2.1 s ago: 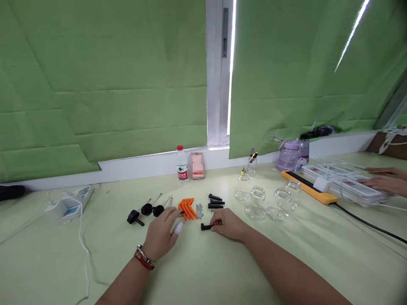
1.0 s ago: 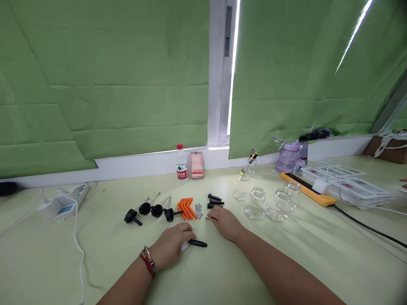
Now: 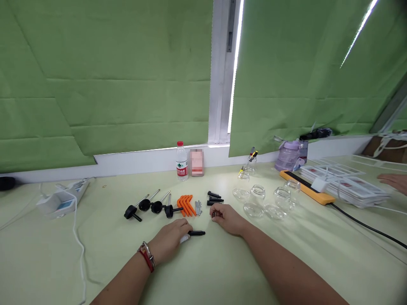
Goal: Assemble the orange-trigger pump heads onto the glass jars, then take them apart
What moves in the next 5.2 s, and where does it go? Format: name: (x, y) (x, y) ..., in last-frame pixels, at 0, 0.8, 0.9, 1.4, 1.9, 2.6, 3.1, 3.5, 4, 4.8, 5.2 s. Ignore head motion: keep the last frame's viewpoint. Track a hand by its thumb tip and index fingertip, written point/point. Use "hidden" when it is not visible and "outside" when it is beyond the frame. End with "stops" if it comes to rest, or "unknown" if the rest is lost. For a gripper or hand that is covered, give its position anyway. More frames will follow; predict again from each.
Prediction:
black plastic pump body: (196, 233) (187, 236) (188, 237) (189, 231) (191, 231) (193, 233) (194, 234) stops
small metal valve pin: (212, 217) (212, 218) (212, 217) (213, 216) (214, 211) (210, 215) (206, 219) (199, 227) hidden hidden hidden
left hand: (188, 234)/(193, 235) (188, 226)/(187, 235) (190, 228)/(188, 235) (193, 237)/(191, 236) (195, 233)/(192, 236) (195, 237)/(191, 238) (197, 240)/(194, 239) (198, 243)/(199, 240) (198, 242)/(196, 241) (199, 242)/(196, 241) (199, 243)/(201, 239)
right hand: (215, 219)/(212, 217) (214, 219)/(211, 217) (214, 219)/(211, 217) (214, 218)/(211, 214) (217, 215)/(213, 209) (213, 220)/(210, 221) (208, 219)/(205, 223) (199, 229)/(196, 231) (201, 225)/(199, 228) (206, 218)/(201, 212) (200, 227)/(198, 224)

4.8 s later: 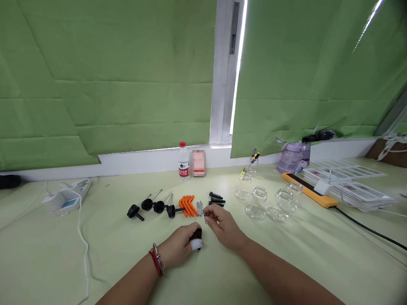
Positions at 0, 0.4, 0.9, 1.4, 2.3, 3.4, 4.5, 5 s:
black plastic pump body: (198, 236) (198, 236) (196, 237) (189, 240) (178, 238) (177, 225) stops
black plastic pump body: (216, 204) (216, 204) (216, 204) (217, 204) (210, 225) (204, 239) (192, 241) (194, 242)
small metal valve pin: hidden hidden hidden hidden hidden (214, 208) (205, 220) (211, 222)
left hand: (201, 242)/(199, 241) (201, 243)/(203, 239) (201, 241)/(201, 236) (189, 227)/(191, 230) (178, 223)/(183, 224) (197, 244)/(210, 244) (198, 248)/(196, 243) (199, 249)/(197, 244)
right hand: (208, 218)/(203, 212) (202, 227)/(200, 223) (203, 235)/(198, 233) (223, 206)/(218, 203) (219, 227)/(216, 224) (218, 210)/(212, 209) (212, 224)/(204, 223) (215, 226)/(211, 222)

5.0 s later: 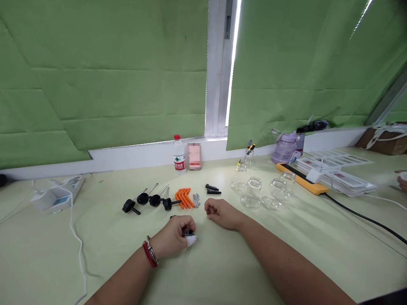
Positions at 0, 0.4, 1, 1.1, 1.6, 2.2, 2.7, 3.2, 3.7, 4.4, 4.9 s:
small metal valve pin: (207, 213) (209, 217) (208, 217) (208, 216) (208, 213) (211, 210) (207, 218) (196, 220) hidden hidden hidden
right hand: (211, 217)/(207, 213) (212, 219)/(210, 215) (211, 219)/(208, 215) (211, 219)/(208, 216) (210, 214)/(209, 208) (212, 212)/(210, 213) (210, 219)/(206, 221) (200, 219)/(197, 222) (200, 220)/(196, 223) (208, 210)/(201, 205) (199, 222)/(195, 216)

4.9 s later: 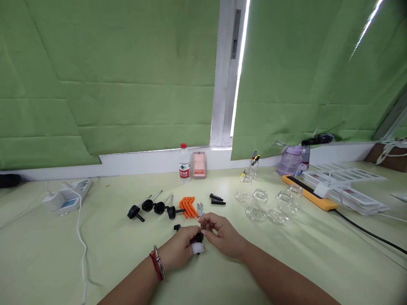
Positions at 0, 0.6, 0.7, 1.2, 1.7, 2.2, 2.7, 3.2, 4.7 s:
black plastic pump body: (199, 238) (197, 238) (197, 237) (195, 241) (186, 242) (183, 236) (180, 239) (179, 238) (172, 230)
black plastic pump body: (218, 202) (218, 202) (218, 202) (218, 202) (218, 202) (217, 203) (218, 205) (218, 211) (205, 240)
left hand: (201, 247)/(199, 246) (205, 245)/(203, 242) (203, 244)/(204, 237) (194, 230)/(200, 230) (189, 228)/(193, 232) (186, 226)/(190, 229) (183, 225)/(186, 227) (179, 225)/(180, 230) (195, 258)/(210, 249)
right hand: (205, 232)/(200, 225) (206, 240)/(201, 239) (207, 239)/(200, 238) (216, 219)/(209, 212) (228, 208)/(221, 202) (226, 208)/(221, 208) (227, 211)/(221, 207) (226, 212)/(222, 211) (221, 207)/(215, 198)

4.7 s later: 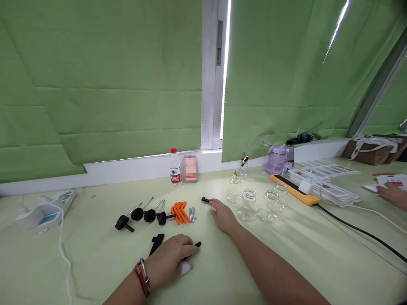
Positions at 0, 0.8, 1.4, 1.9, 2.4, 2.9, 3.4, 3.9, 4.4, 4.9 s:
black plastic pump body: (196, 246) (196, 256) (190, 255) (187, 245) (188, 241) (187, 240) (187, 246) (188, 246) (189, 249) (188, 250)
small metal valve pin: hidden (206, 211) (199, 223) (201, 225) (207, 228) (207, 226) (209, 218) (207, 229) (191, 239) hidden
left hand: (187, 266)/(202, 255) (187, 272)/(200, 276) (193, 261)/(196, 259) (191, 237)/(190, 240) (190, 241)/(190, 241) (191, 246)/(191, 239) (191, 245)/(188, 243) (192, 246)/(188, 244) (195, 252)/(193, 248) (196, 252)/(194, 248)
right hand: (213, 210)/(207, 202) (211, 215)/(207, 220) (205, 226)/(196, 225) (205, 227)/(198, 227) (209, 227)/(205, 226) (208, 224)/(205, 222) (211, 220)/(208, 217) (207, 231)/(205, 235) (194, 239)/(189, 241) (194, 242)/(189, 246)

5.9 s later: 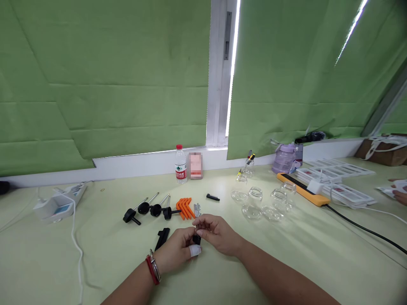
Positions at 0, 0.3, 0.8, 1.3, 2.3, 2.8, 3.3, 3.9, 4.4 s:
black plastic pump body: (213, 197) (213, 197) (213, 197) (213, 197) (214, 196) (210, 199) (211, 218) (195, 240) (191, 243)
left hand: (200, 250)/(201, 246) (200, 249)/(203, 246) (199, 245)/(199, 240) (194, 244)/(195, 234) (170, 239)/(179, 240) (170, 235)/(180, 235) (185, 234)/(193, 229) (195, 240)/(197, 243) (197, 249)/(197, 250)
right hand: (199, 232)/(194, 225) (200, 239)/(193, 236) (198, 239)/(191, 236) (219, 207)/(214, 198) (217, 208)/(210, 207) (217, 208)/(212, 203) (216, 220)/(214, 221) (213, 209)/(209, 207) (220, 200)/(214, 198)

